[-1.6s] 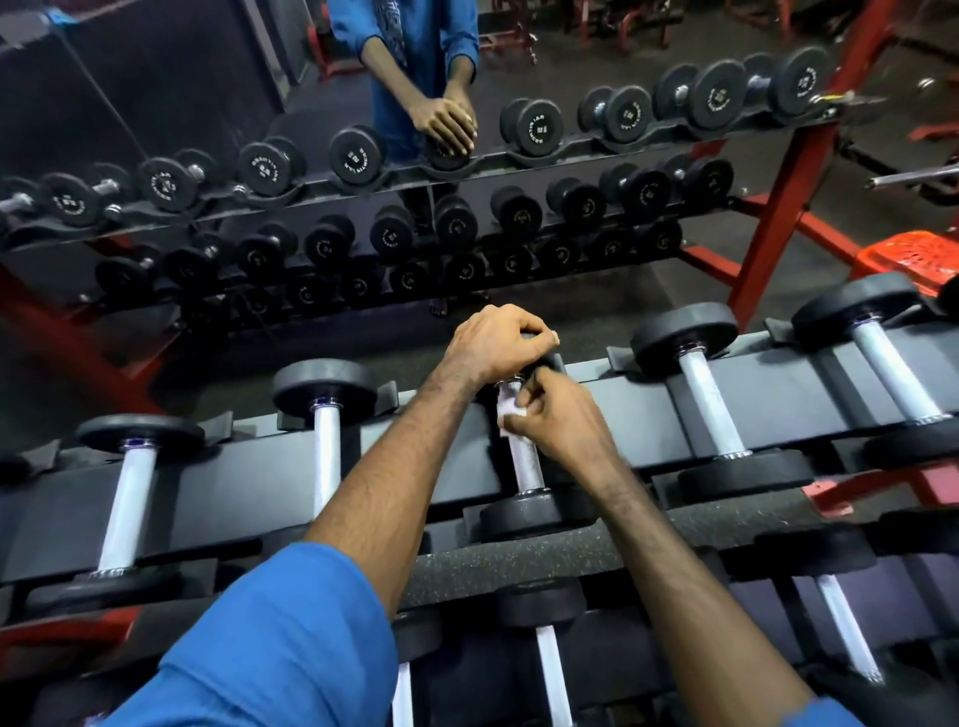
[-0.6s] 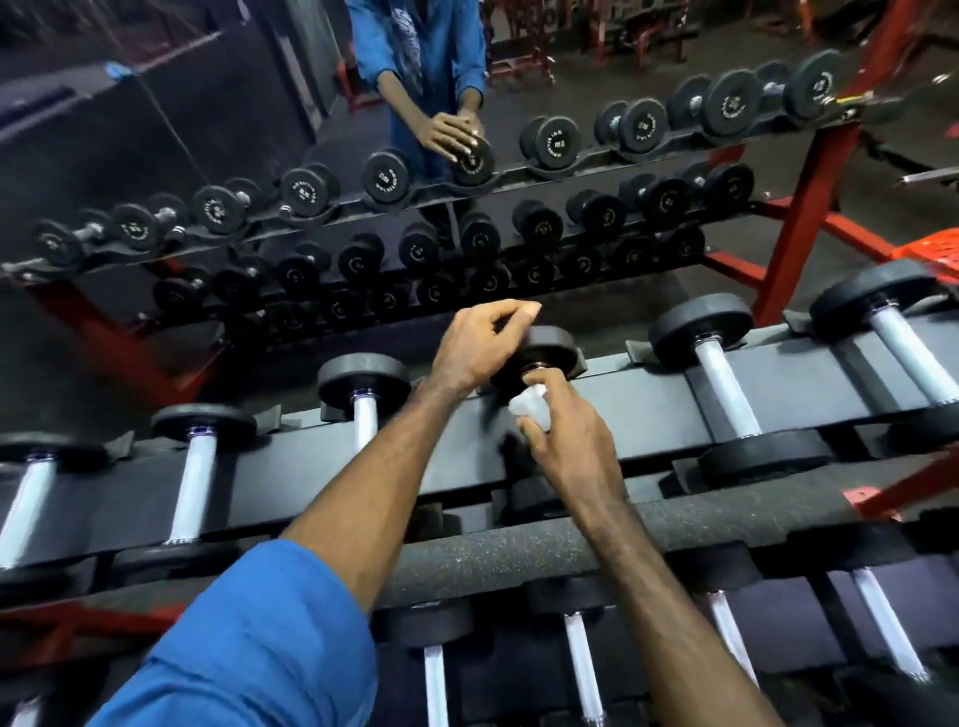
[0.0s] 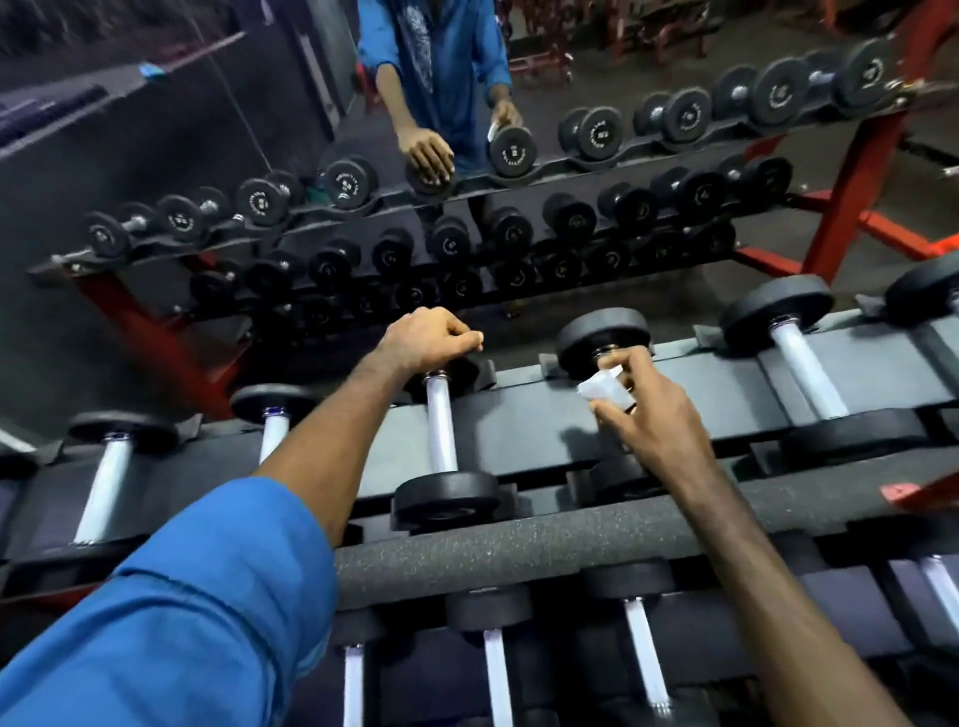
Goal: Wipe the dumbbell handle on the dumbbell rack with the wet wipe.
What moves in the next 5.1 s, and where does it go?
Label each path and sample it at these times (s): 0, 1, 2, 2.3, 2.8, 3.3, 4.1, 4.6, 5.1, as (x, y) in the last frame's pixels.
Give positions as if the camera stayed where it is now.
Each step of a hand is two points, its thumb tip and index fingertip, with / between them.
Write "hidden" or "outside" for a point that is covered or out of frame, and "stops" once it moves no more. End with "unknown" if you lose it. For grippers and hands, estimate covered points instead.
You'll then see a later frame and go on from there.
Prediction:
white wet wipe: (605, 390) (434, 423) (440, 432) (434, 409) (440, 443) (435, 413) (438, 405) (447, 433) (433, 396)
left hand: (480, 336)/(478, 344) (475, 332)/(473, 342) (476, 332)/(473, 340) (472, 337)/(476, 339) (462, 330)/(464, 334) (457, 330)/(462, 336) stops
right hand: (594, 406)/(607, 368) (424, 431)/(449, 422) (436, 448)/(457, 443) (432, 421)/(449, 417) (440, 453)/(458, 446) (437, 426)/(451, 418) (448, 425)/(433, 413) (457, 446)/(442, 435) (427, 413)/(448, 399)

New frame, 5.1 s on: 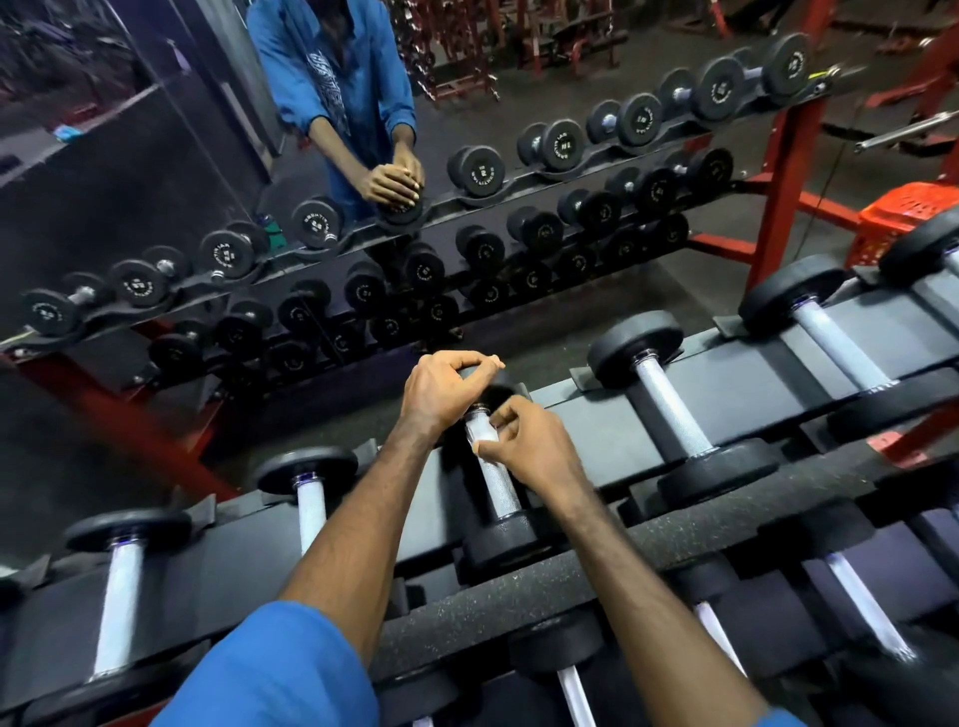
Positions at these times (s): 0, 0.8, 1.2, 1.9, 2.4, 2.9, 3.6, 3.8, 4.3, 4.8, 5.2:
white wet wipe: (481, 432) (482, 440) (482, 435) (475, 452) (484, 468) (500, 451) (476, 446) (484, 476) (478, 484) (474, 464) (474, 458)
right hand: (479, 451)/(498, 432) (472, 456)/(494, 434) (478, 448)/(495, 433) (463, 461)/(476, 457) (472, 475)/(473, 476) (516, 466)/(518, 474) (473, 448)/(477, 436) (476, 469)/(478, 463) (512, 468)/(478, 477) (512, 450)/(459, 471) (513, 444)/(463, 464)

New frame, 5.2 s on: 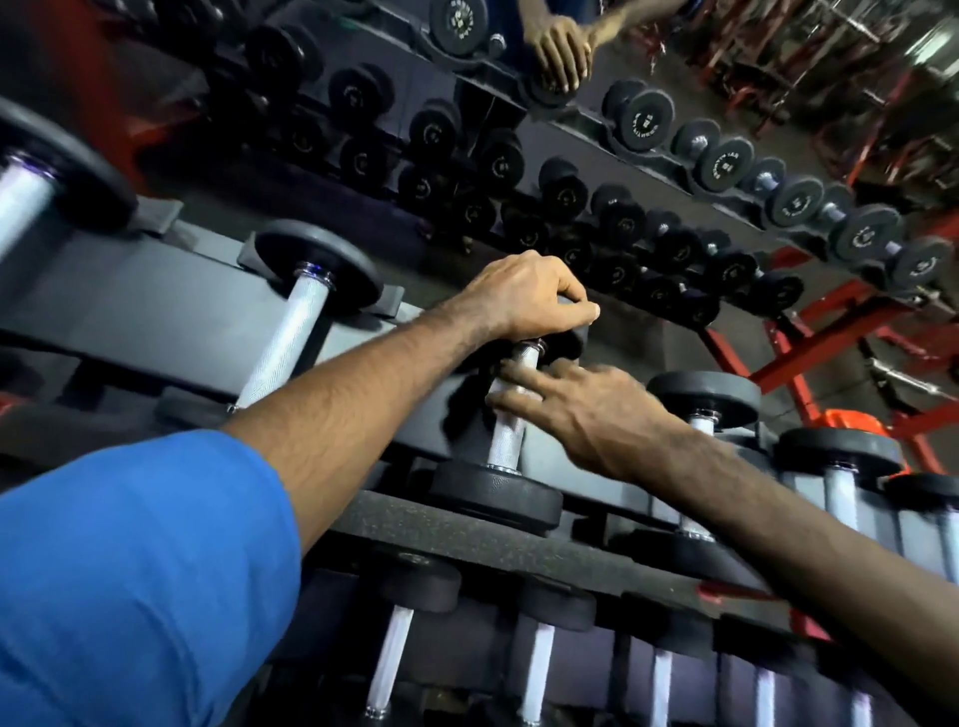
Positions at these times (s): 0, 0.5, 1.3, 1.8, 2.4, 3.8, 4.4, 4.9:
white wet wipe: (506, 391) (498, 427) (530, 403) (512, 406) (533, 391) (300, 364) (291, 314) (273, 302)
left hand: (598, 300)/(588, 307) (598, 301)/(589, 306) (601, 310)/(595, 318) (596, 311)/(589, 323) (603, 306)/(600, 290) (383, 266)/(387, 271) stops
right hand: (555, 407)/(491, 388) (528, 440)/(497, 425) (530, 422)/(519, 393) (531, 430)/(506, 413) (552, 401)/(542, 374) (306, 370)/(285, 364) (285, 312)/(310, 320) (273, 301)/(294, 310)

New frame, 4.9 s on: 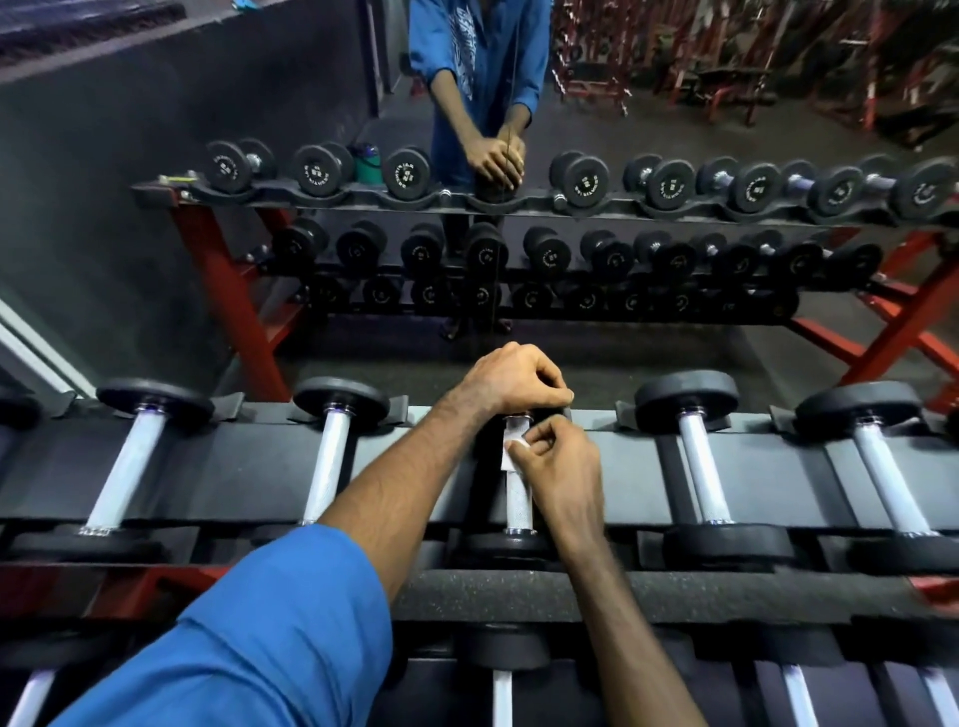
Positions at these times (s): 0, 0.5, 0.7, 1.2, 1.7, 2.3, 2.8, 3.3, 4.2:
white wet wipe: (515, 447) (520, 466) (528, 457) (504, 458) (513, 458) (514, 460) (504, 498) (505, 493) (514, 457)
right hand: (515, 446)/(531, 448) (525, 459)/(530, 466) (537, 461)/(528, 463) (492, 457)/(496, 452) (498, 467)/(500, 469) (499, 453)/(501, 456) (496, 496)/(504, 507) (505, 488)/(530, 502) (508, 458)/(512, 442)

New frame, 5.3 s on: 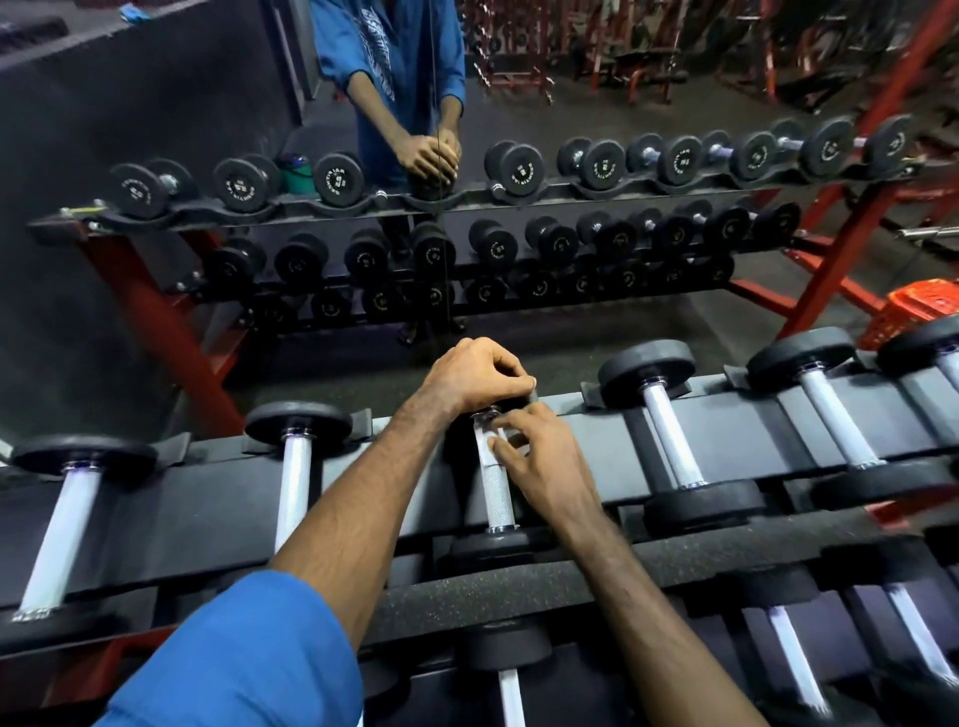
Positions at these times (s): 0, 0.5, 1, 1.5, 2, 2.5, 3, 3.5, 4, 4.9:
white wet wipe: (491, 445) (515, 462) (348, 472) (291, 483) (281, 500) (283, 506) (290, 484) (300, 478) (288, 523) (290, 482)
left hand: (531, 382)/(526, 389) (532, 365)/(523, 361) (326, 388)/(319, 396) (332, 387)/(351, 401) (341, 390)/(347, 411) stops
right hand: (493, 442)/(488, 428) (507, 463)/(523, 432) (360, 476)/(360, 448) (301, 487)/(322, 461) (280, 500)/(291, 492) (281, 504)/(289, 497) (292, 484)/(298, 478) (304, 484)/(297, 473) (307, 530)/(297, 520) (289, 481)/(303, 472)

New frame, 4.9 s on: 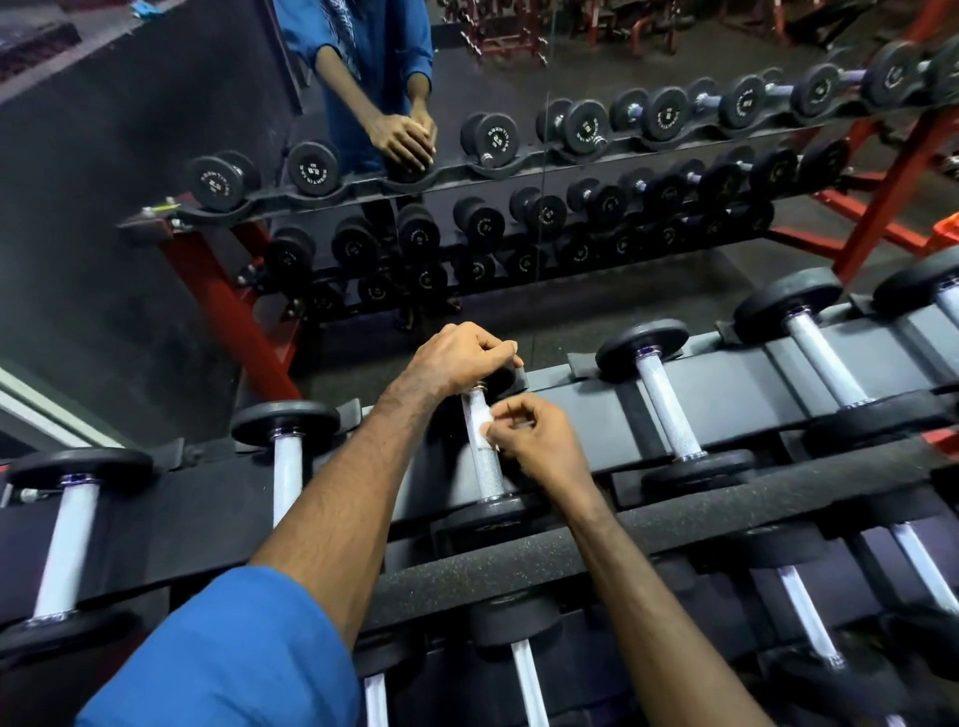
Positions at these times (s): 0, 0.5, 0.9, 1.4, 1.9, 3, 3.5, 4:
white wet wipe: (484, 430) (470, 435) (460, 427) (474, 463) (472, 454) (473, 424) (474, 428) (508, 432)
right hand: (484, 429)/(494, 420) (493, 436)/(469, 430) (441, 444)/(458, 434) (463, 462)/(462, 461) (464, 446)/(484, 452) (454, 444)/(475, 410) (447, 446)/(492, 415) (485, 436)/(503, 440)

